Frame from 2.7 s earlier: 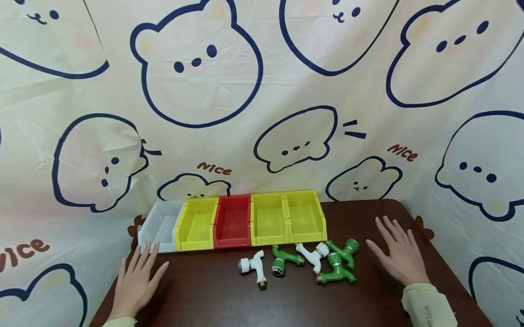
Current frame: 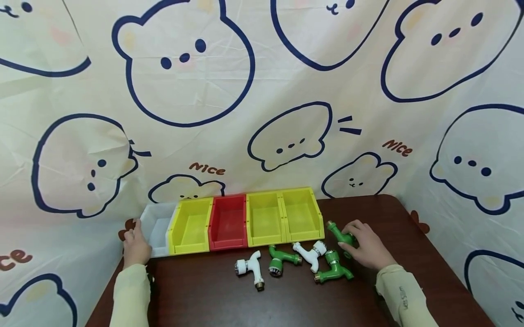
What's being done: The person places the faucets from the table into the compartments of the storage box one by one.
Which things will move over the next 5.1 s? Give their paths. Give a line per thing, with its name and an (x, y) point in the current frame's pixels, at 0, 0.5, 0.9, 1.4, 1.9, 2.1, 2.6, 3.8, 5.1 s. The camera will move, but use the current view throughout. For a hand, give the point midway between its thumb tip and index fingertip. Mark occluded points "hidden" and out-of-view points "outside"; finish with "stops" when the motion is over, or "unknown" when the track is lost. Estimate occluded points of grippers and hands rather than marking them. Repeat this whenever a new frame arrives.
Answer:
green faucet: (343, 239) (344, 233) (343, 232) (338, 230) (329, 225) (324, 221) (312, 212) (295, 209) (291, 213)
right hand: (335, 241) (335, 234) (334, 234) (328, 232) (320, 223) (317, 219) (304, 210) (289, 208) (286, 212)

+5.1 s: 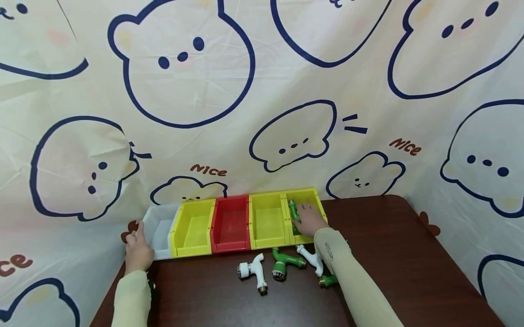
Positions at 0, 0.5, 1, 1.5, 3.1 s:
left hand: (136, 235) (137, 236) (137, 236) (304, 217) (304, 216)

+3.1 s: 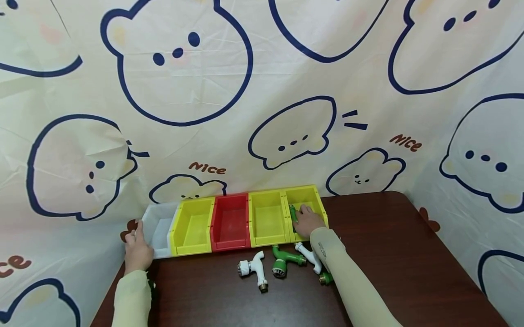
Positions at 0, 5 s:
green faucet: (326, 277) (315, 233)
right hand: (134, 247) (312, 231)

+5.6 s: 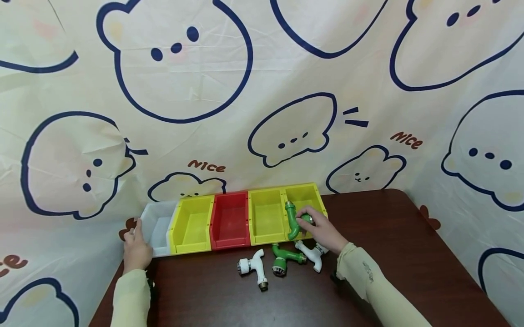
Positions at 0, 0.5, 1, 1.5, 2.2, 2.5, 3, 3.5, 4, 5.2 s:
green faucet: (295, 222) (275, 215) (263, 212) (258, 213) (259, 214) (258, 216) (258, 218) (258, 220) stops
right hand: (291, 219) (270, 214) (257, 211) (252, 212) (253, 211) (252, 213) (252, 216) (251, 217) (250, 217) (256, 224)

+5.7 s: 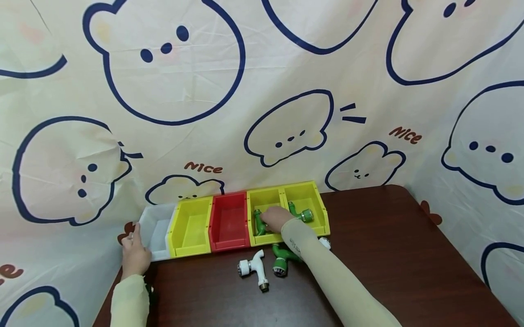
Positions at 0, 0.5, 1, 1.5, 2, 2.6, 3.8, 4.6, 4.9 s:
white faucet: (325, 243) (325, 243) (325, 243) (325, 243) (325, 243) (325, 243) (311, 257) stops
right hand: (260, 229) (260, 230) (260, 230) (258, 228) (265, 225) (291, 241) (310, 254) stops

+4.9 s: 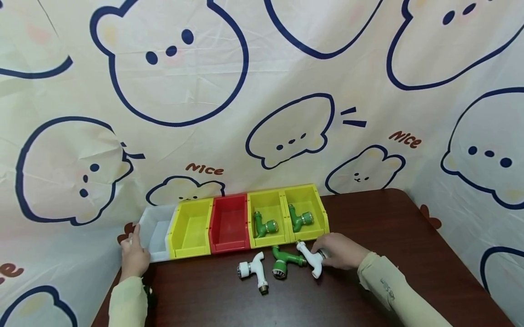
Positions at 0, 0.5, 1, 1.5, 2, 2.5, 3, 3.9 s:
white faucet: (313, 259) (305, 247) (297, 242) (287, 238) (267, 230) (249, 223) (232, 218) (223, 219)
right hand: (311, 259) (303, 248) (297, 243) (289, 239) (268, 230) (252, 223) (234, 219) (222, 221)

